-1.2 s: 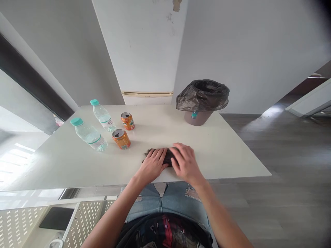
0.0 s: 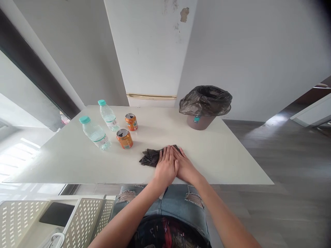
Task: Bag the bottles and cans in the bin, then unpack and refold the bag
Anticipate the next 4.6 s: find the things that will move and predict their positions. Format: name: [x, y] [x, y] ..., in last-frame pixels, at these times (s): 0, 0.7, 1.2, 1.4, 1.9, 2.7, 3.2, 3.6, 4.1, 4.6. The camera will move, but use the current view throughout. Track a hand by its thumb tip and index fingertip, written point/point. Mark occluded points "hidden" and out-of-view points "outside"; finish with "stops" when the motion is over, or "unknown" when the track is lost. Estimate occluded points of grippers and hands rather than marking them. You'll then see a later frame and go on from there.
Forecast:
folded black plastic bag: [160, 156] [163, 156] [164, 155] [164, 156] [168, 165] [171, 161] [171, 158] [200, 153] [237, 161] [245, 163]
left hand: [175, 160]/[171, 148] [154, 161]/[152, 149] [148, 158]/[146, 147] [147, 158]/[147, 148] [155, 179]/[155, 172] [163, 160]/[163, 153] [150, 157]/[152, 151] [150, 157]/[153, 154] stops
right hand: [170, 164]/[166, 149] [168, 162]/[170, 148] [158, 163]/[156, 149] [157, 168]/[155, 153] [166, 186]/[164, 165] [177, 163]/[177, 152] [161, 166]/[158, 155] [191, 154]/[191, 146] [227, 154]/[231, 151] [221, 134]/[228, 124]

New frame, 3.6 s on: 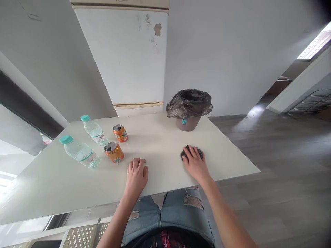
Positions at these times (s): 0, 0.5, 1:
folded black plastic bag: [192, 154] [226, 156] [232, 157]
right hand: [184, 156]/[183, 148] [217, 151]/[220, 147] [207, 133]/[211, 123]

